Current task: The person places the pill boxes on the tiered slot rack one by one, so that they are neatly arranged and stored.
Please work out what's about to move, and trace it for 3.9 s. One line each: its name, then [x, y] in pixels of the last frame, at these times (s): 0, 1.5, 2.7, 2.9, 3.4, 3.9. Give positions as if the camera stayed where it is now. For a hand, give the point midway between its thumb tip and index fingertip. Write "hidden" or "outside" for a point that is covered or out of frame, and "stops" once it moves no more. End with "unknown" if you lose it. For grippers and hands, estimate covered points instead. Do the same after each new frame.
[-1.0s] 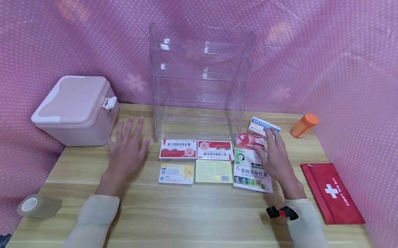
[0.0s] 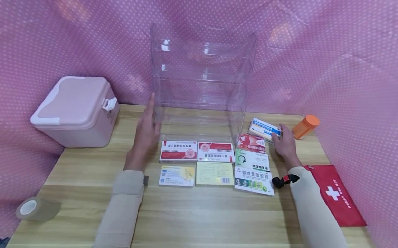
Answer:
blue and white pill box: [266, 130] [268, 130] [270, 126] [270, 127] [270, 124] [272, 121]
right hand: [274, 127] [276, 130] [279, 127] [279, 128] [280, 126] [282, 123]

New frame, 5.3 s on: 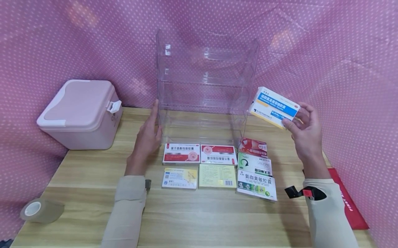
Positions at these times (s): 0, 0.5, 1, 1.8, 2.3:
blue and white pill box: [274, 108] [267, 101] [259, 97] [236, 71] [229, 41]
right hand: [287, 112] [281, 105] [272, 99] [249, 70] [243, 40]

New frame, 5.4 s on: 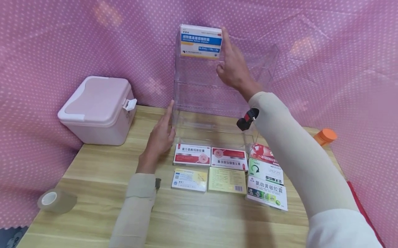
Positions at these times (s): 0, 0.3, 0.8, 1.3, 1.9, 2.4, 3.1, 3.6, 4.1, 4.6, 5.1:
red pill box: [261, 153] [261, 153] [261, 153] [261, 153] [266, 155] [267, 158] [269, 158] [271, 156] [272, 154] [274, 154] [276, 152]
right hand: [219, 48] [235, 55] [272, 96] [277, 144] [271, 155] [272, 155] [275, 154] [277, 153] [278, 152] [280, 152] [283, 150]

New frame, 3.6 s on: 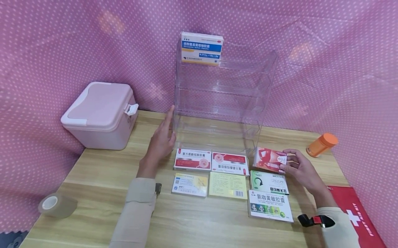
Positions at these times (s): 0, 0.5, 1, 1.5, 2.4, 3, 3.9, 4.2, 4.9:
red pill box: [271, 160] [271, 158] [272, 157] [275, 155] [284, 141] [286, 123] [281, 70] [275, 62] [261, 43]
right hand: [278, 157] [279, 156] [280, 156] [283, 154] [292, 142] [295, 125] [292, 73] [286, 60] [275, 37]

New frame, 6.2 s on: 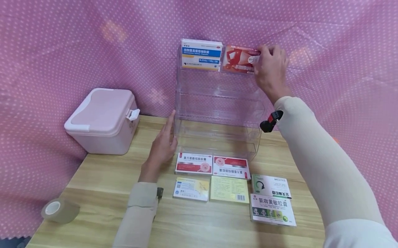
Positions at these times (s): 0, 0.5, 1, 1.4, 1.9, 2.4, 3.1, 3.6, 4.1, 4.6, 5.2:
white pill box with green circular arrow: [271, 186] [271, 186] [271, 186] [271, 186] [271, 186] [271, 187] [271, 188] [274, 188] [278, 183] [278, 174] [278, 157]
right hand: [253, 55] [255, 58] [269, 84] [278, 116] [273, 162] [276, 184] [278, 190] [280, 188] [285, 183] [287, 173] [287, 156]

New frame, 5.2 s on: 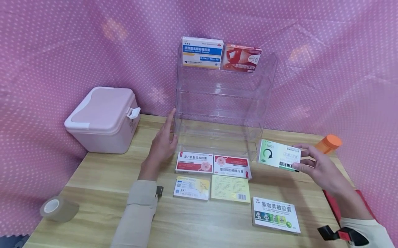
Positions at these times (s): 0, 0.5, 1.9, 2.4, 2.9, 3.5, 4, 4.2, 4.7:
white pill box with green circular arrow: [279, 156] [276, 133] [256, 74] [248, 62] [243, 65] [216, 81] [205, 80] [199, 80] [199, 82]
right hand: [288, 156] [287, 134] [269, 75] [260, 64] [255, 64] [229, 79] [217, 78] [211, 79] [233, 104]

